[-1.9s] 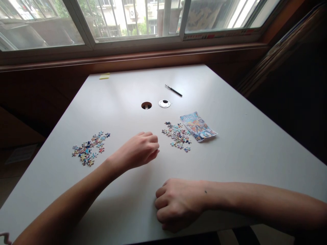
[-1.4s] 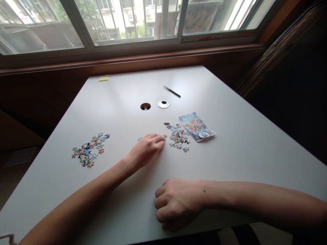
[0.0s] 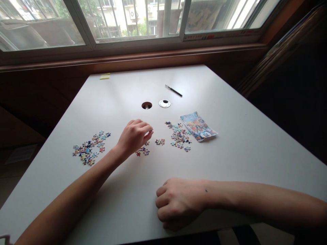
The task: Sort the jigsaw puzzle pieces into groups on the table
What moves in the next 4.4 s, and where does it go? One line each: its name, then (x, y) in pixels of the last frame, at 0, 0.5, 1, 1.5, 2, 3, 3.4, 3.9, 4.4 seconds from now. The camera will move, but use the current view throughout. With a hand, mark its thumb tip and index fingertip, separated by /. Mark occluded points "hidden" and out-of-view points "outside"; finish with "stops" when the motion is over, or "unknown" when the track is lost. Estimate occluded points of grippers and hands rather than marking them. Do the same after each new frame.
multicolored puzzle piece: (158, 142) (157, 142) (156, 133) (153, 135) (153, 139) hidden hidden (152, 138) hidden
pink puzzle piece: (163, 142) (163, 142) (163, 142) (163, 142) (163, 142) (161, 144) (154, 146) hidden hidden
left hand: (152, 132)/(151, 134) (158, 143)/(157, 139) (155, 133)/(155, 135) (153, 135)/(152, 140) (155, 139)/(156, 140) (160, 145)/(161, 145) (151, 146)/(149, 151) (169, 157)/(179, 151) (163, 148)/(165, 153)

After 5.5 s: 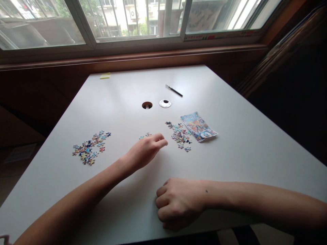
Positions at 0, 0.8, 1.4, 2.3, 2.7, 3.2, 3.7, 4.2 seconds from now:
left hand: (161, 145)/(166, 147) (170, 148)/(171, 150) (158, 154)/(158, 160) (169, 140)/(169, 146) (170, 137)/(175, 137) (166, 134)/(167, 140) (167, 133)/(168, 136) (160, 134)/(158, 136)

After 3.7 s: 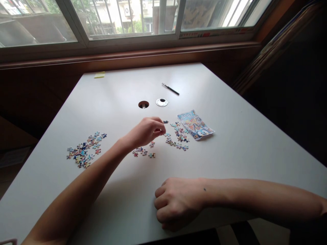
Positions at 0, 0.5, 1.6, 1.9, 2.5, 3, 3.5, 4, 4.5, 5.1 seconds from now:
blue-purple puzzle piece: hidden (154, 133) (134, 132) stops
light blue puzzle piece: (167, 135) (167, 135) (167, 135) (167, 135) (167, 136) (166, 130) (145, 127) (136, 142) hidden hidden
left hand: (164, 132)/(165, 136) (157, 134)/(155, 136) (134, 135)/(137, 133) (134, 136)/(140, 134) (165, 136)/(170, 138) (165, 133)/(170, 132) (143, 130)/(149, 132) (134, 141)/(137, 142) (135, 139)/(137, 139) (136, 142)/(136, 143)

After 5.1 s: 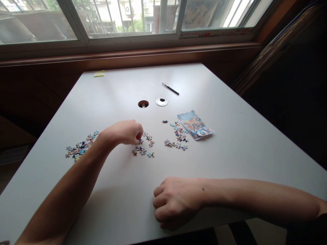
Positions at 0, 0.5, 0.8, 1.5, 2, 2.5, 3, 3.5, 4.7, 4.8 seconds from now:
dark red puzzle piece: (167, 142) (167, 142) (167, 142) (167, 143) (161, 140) (155, 148) (146, 146) hidden hidden hidden
pale multicolored puzzle piece: hidden hidden hidden hidden (167, 144) (167, 144) (167, 144) (166, 142) (158, 148) (155, 148)
left hand: (136, 141)/(135, 143) (139, 136)/(139, 141) (166, 142)/(166, 144) (166, 144)/(167, 146) (157, 141)/(163, 141) (155, 152)/(158, 153) (146, 148)/(147, 151) (166, 142)/(167, 145) (156, 147)/(157, 153) (153, 145)/(155, 151)

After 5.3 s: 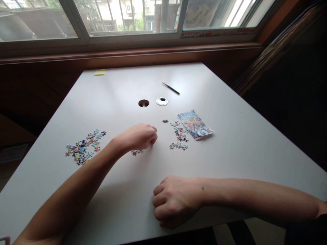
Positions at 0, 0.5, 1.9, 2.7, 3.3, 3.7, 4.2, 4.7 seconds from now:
tan and blue puzzle piece: (173, 146) (173, 146) (159, 148) (147, 143) hidden hidden hidden hidden
blue-gray puzzle piece: (184, 147) (184, 147) (184, 147) (184, 147) (182, 147) (176, 143) stops
left hand: (150, 140)/(153, 146) (173, 147)/(170, 149) (160, 147)/(162, 152) (144, 141)/(146, 145) (174, 152)/(179, 157) (169, 145)/(169, 150) (161, 140)/(160, 145) (159, 141)/(159, 146)

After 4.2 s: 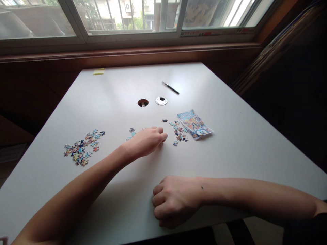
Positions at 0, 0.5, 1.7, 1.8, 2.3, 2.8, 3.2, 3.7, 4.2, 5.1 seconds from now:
blue-gray puzzle piece: (175, 144) (175, 144) (175, 144) (175, 144) (175, 144) (170, 149) (166, 146) (173, 138) (155, 141) (151, 150)
left hand: (160, 140)/(159, 145) (159, 141)/(159, 145) (152, 131)/(151, 135) (148, 130)/(148, 136) (154, 136)/(155, 140) (171, 147)/(171, 152) (166, 148)/(168, 148) (173, 140)/(174, 140) (157, 140)/(155, 146) (149, 148)/(149, 153)

